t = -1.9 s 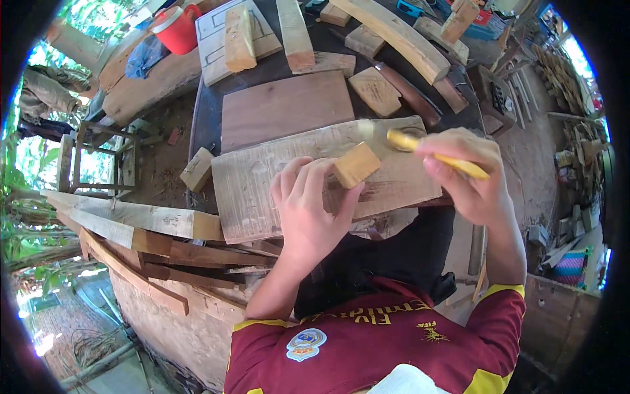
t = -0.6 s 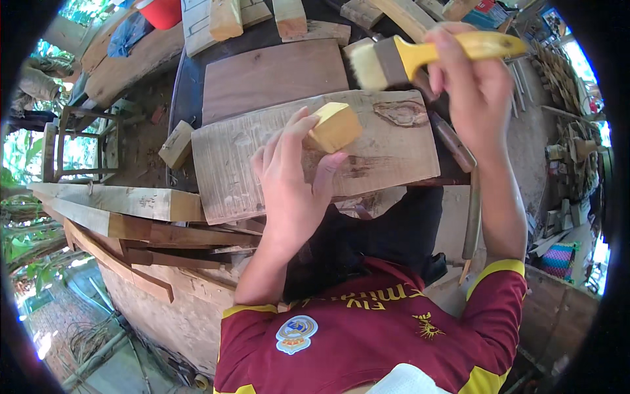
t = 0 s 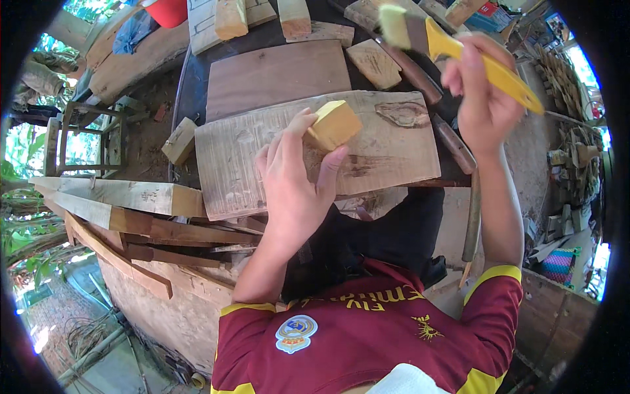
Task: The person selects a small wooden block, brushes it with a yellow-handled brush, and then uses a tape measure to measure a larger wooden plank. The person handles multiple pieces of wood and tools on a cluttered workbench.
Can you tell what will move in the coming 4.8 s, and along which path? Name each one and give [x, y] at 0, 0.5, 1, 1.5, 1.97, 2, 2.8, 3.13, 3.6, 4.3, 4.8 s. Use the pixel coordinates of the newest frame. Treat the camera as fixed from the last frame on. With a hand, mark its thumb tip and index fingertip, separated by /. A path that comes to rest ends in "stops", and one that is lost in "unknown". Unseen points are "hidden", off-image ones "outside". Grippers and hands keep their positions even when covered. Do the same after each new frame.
small yellowish wooden block with bent nail: [335, 126] [335, 127] [339, 126] [338, 127] [338, 125] [338, 125] [321, 119] stops
yellow-handled paintbrush: [453, 51] [394, 53] [403, 22] [407, 43] [404, 42] [403, 43] [441, 21] [457, 37] [508, 71] [503, 74] [505, 69]
flat pale angular wood offcut: [374, 63] [368, 62] [371, 59] [378, 78] stops
pale rectangular wooden block: [180, 141] [180, 141] [180, 141] [180, 141] [180, 141] [180, 141] [182, 134] [182, 132] [256, 25] [339, 62] [343, 64]
left hand: [338, 152]/[310, 118] [340, 153]/[313, 119] [342, 154]/[316, 120] [343, 157]/[318, 120] [341, 155]/[317, 119] [341, 154]/[316, 119] [236, 129]/[212, 91] [171, 147]/[179, 122] [255, 44]/[254, 9] [340, 78]/[344, 40] [326, 129]/[298, 71]
right hand: [456, 54]/[443, 38] [375, 69]/[384, 47] [362, 49]/[387, 19] [399, 81]/[402, 49] [393, 79]/[398, 47] [393, 80]/[394, 48] [439, 27]/[434, 19] [461, 42]/[452, 37] [515, 79]/[506, 71] [512, 82]/[500, 67] [531, 87]/[501, 55]

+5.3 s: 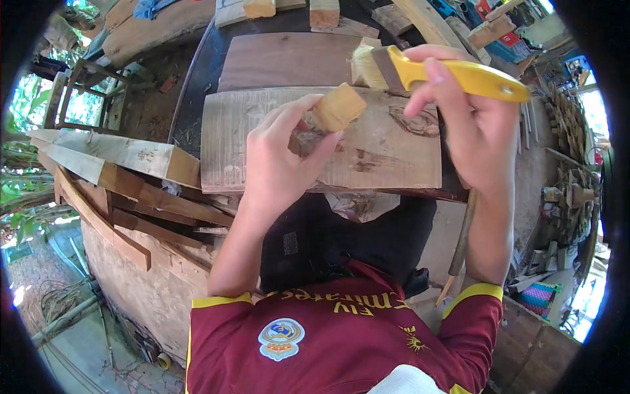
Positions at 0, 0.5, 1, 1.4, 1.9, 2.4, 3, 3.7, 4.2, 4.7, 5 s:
small yellowish wooden block with bent nail: [337, 109] [343, 125] [339, 116] [334, 125] [334, 120] [333, 118] [333, 113] [334, 121] [344, 126] [327, 126] [312, 128]
yellow-handled paintbrush: [428, 74] [452, 97] [415, 128] [431, 126] [431, 47] [419, 44] [457, 89] [418, 73] [443, 76] [420, 85] [396, 93]
left hand: [334, 136]/[319, 99] [338, 143]/[318, 108] [332, 160]/[324, 115] [340, 150]/[325, 113] [334, 135]/[316, 113] [336, 131]/[323, 92] [332, 144]/[321, 97] [328, 145]/[314, 108] [334, 149]/[326, 102] [325, 148]/[313, 107] [327, 148]/[314, 107]
right hand: [433, 76]/[405, 75] [477, 104]/[458, 84] [426, 115]/[426, 102] [461, 116]/[475, 90] [452, 32]/[445, 25] [430, 25]/[428, 26] [511, 94]/[506, 72] [450, 45]/[448, 36] [480, 52]/[479, 44] [439, 64]/[442, 56] [420, 65]/[425, 56]

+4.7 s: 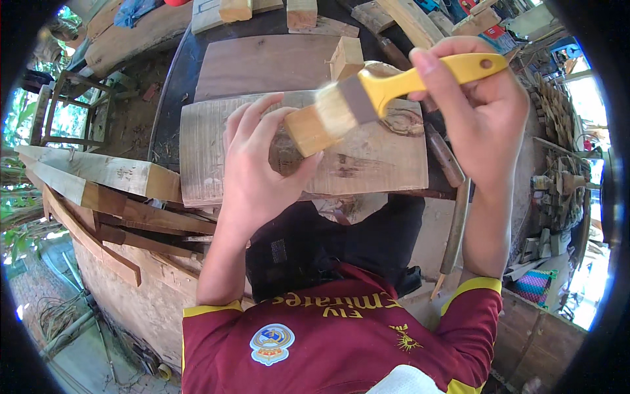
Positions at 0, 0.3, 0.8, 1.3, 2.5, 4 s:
small yellowish wooden block with bent nail: [307, 132] [291, 135] [313, 126] [301, 120] [304, 125] [307, 124]
yellow-handled paintbrush: [402, 86] [376, 95] [396, 88] [397, 85] [382, 94] [407, 111]
left hand: [306, 155]/[292, 113] [308, 154]/[292, 113] [319, 155]/[294, 113] [309, 142]/[286, 107] [320, 147]/[287, 112] [306, 125]/[289, 110]
right hand: [422, 62]/[425, 53] [401, 64]/[407, 54] [422, 70]/[427, 56] [448, 75]/[442, 54] [420, 71]/[422, 60] [464, 117]/[465, 100]

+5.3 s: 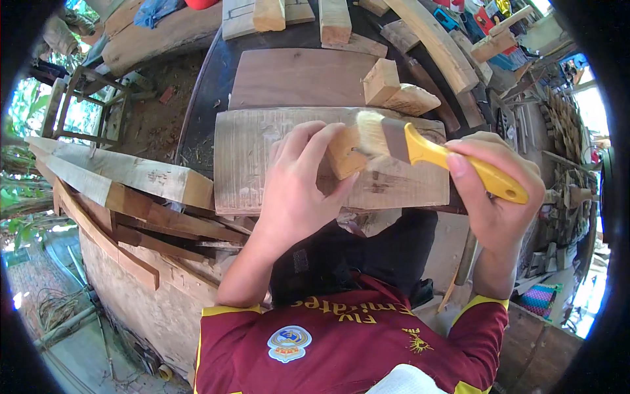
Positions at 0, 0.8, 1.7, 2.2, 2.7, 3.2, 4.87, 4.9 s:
small yellowish wooden block with bent nail: [345, 155] [346, 152] [342, 159] [344, 163] [372, 172] [362, 173] [372, 176] [372, 178]
yellow-handled paintbrush: [433, 153] [506, 112] [512, 137] [474, 173] [487, 190] [466, 187] [470, 189] [471, 188]
left hand: [344, 173]/[339, 128] [339, 173]/[335, 128] [341, 176]/[340, 133] [343, 184]/[346, 136] [367, 191]/[364, 129] [371, 192]/[369, 139] [364, 198]/[378, 166] [365, 202]/[377, 172]
right hand: [455, 166]/[458, 152] [529, 116]/[539, 112] [539, 145]/[539, 133] [483, 176]/[493, 169] [483, 183]/[480, 182] [473, 171]/[464, 177] [487, 186]/[480, 185] [485, 186]/[478, 184]

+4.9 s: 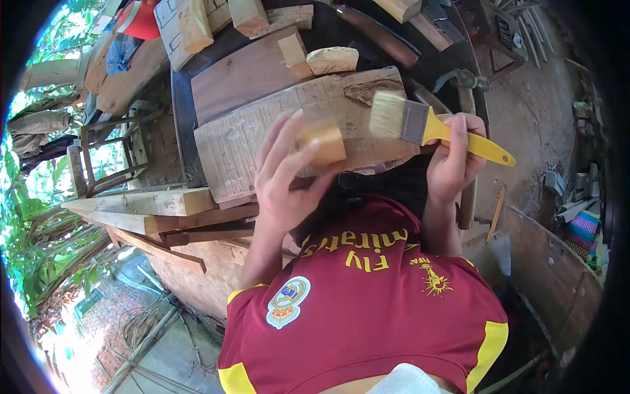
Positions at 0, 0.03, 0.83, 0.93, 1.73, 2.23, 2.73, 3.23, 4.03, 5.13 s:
small yellowish wooden block with bent nail: [321, 145] [321, 147] [302, 155] [299, 154] [297, 159] [258, 152] [252, 157] [281, 182] [216, 192] [286, 142]
yellow-handled paintbrush: [438, 130] [437, 129] [425, 139] [416, 144] [369, 143] [356, 134] [368, 119] [347, 118] stops
claw hammer with wooden handle: [468, 108] [468, 108] [468, 108] [468, 108] [468, 108] [468, 108] [468, 108] [468, 108] [468, 108] [505, 142]
left hand: [327, 163]/[315, 139] [328, 166]/[316, 144] [305, 171]/[296, 153] [300, 168]/[296, 154] [316, 175]/[282, 145] [246, 165]/[245, 133] [216, 153]/[259, 131] [303, 192]/[261, 146] [287, 245]/[266, 247] [298, 159]/[268, 128]
right hand: [462, 121]/[454, 120] [459, 122]/[451, 120] [436, 133]/[432, 127] [422, 136]/[416, 130] [397, 190]/[367, 136] [369, 142]/[373, 131] [403, 120]/[418, 106] [310, 191]/[284, 161] [245, 209]/[217, 171] [474, 177]/[479, 173]

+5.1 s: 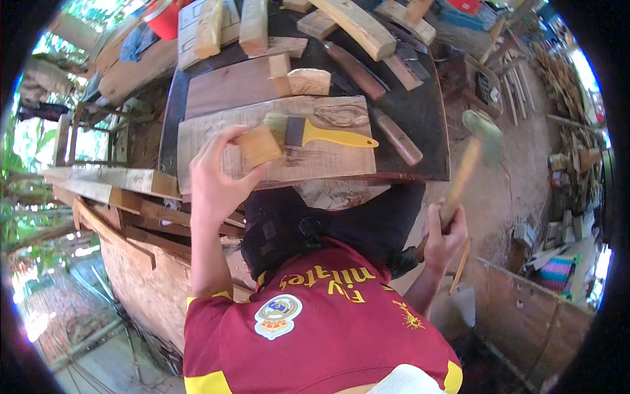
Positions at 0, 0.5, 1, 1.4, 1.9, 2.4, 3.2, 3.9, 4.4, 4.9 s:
small yellowish wooden block with bent nail: [257, 147] [248, 150] [258, 151] [257, 152] [259, 153] [246, 143] [255, 142] [251, 146] [236, 144] [252, 144]
claw hammer with wooden handle: [465, 169] [466, 239] [311, 148] [315, 160] [327, 150] [352, 155] [323, 129] [347, 191] [353, 186] [378, 167]
left hand: [264, 165]/[244, 130] [258, 161]/[236, 140] [267, 161]/[242, 143] [266, 164]/[242, 147] [264, 166]/[242, 146] [257, 158]/[236, 129] [264, 155]/[238, 135] [261, 159]/[238, 129] [245, 164]/[220, 133] [260, 158]/[237, 136]
right hand: [433, 207]/[439, 204] [425, 253]/[430, 208] [313, 175]/[320, 166] [313, 179]/[325, 171] [323, 173]/[327, 173] [347, 178]/[340, 173] [320, 156]/[330, 149] [341, 204]/[342, 208] [348, 198]/[344, 200] [351, 186]/[354, 161]

